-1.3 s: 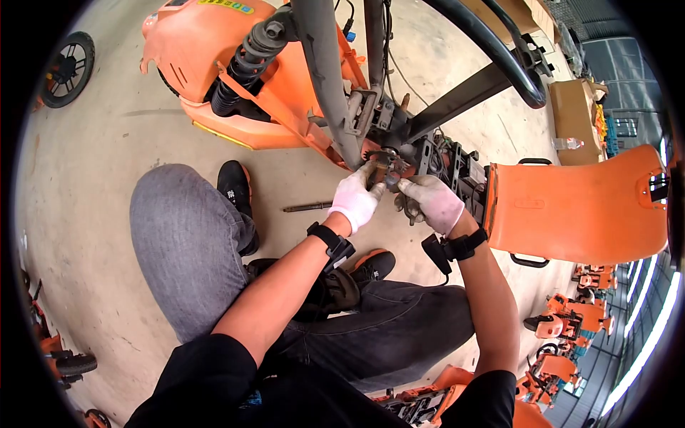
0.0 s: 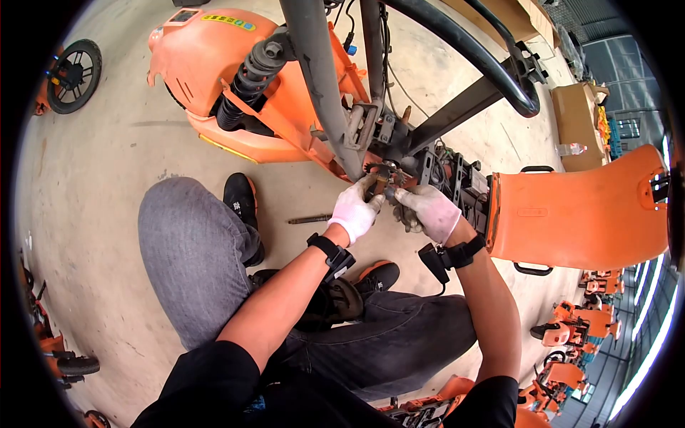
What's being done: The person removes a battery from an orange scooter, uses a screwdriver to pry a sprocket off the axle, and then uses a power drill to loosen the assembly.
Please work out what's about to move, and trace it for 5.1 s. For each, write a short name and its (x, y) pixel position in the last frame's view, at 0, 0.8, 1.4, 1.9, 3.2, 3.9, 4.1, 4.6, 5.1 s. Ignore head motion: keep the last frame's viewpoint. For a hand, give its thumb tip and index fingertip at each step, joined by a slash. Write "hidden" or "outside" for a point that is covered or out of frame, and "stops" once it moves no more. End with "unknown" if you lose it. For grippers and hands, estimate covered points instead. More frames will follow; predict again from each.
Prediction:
right hand: (397, 191)/(396, 208) (403, 198)/(406, 198) (396, 195)/(392, 209) (391, 200)/(395, 195) (391, 190)/(389, 207) (400, 204)/(400, 206) (400, 205)/(399, 212) (392, 192)/(392, 209) (397, 205)/(402, 203)

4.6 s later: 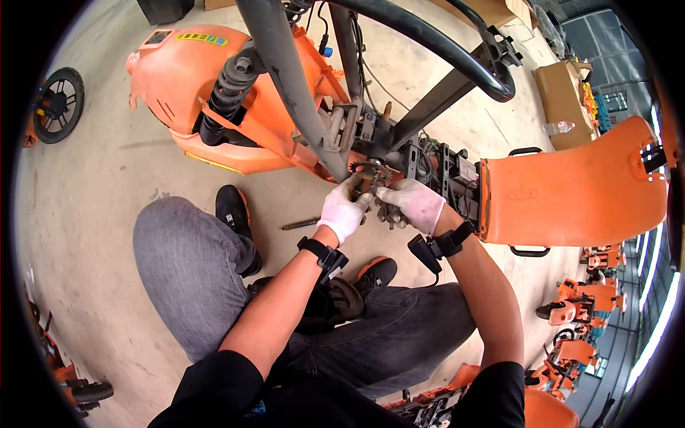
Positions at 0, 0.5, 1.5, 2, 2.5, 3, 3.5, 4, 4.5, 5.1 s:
right hand: (377, 189)/(380, 206) (386, 201)/(391, 199) (380, 198)/(381, 212) (373, 200)/(373, 210) (388, 204)/(389, 209) (387, 201)/(389, 212) (370, 198)/(375, 211) (391, 205)/(395, 208) (378, 202)/(386, 214) (379, 209)/(391, 208)

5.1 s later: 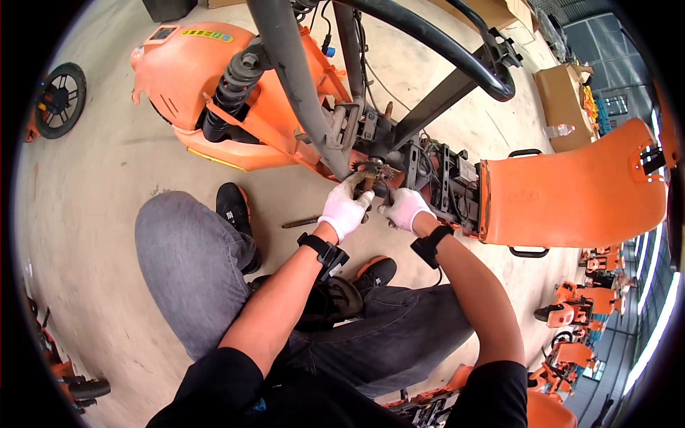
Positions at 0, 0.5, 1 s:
right hand: (380, 207)/(391, 207) (392, 200)/(395, 201) (388, 207)/(390, 216)

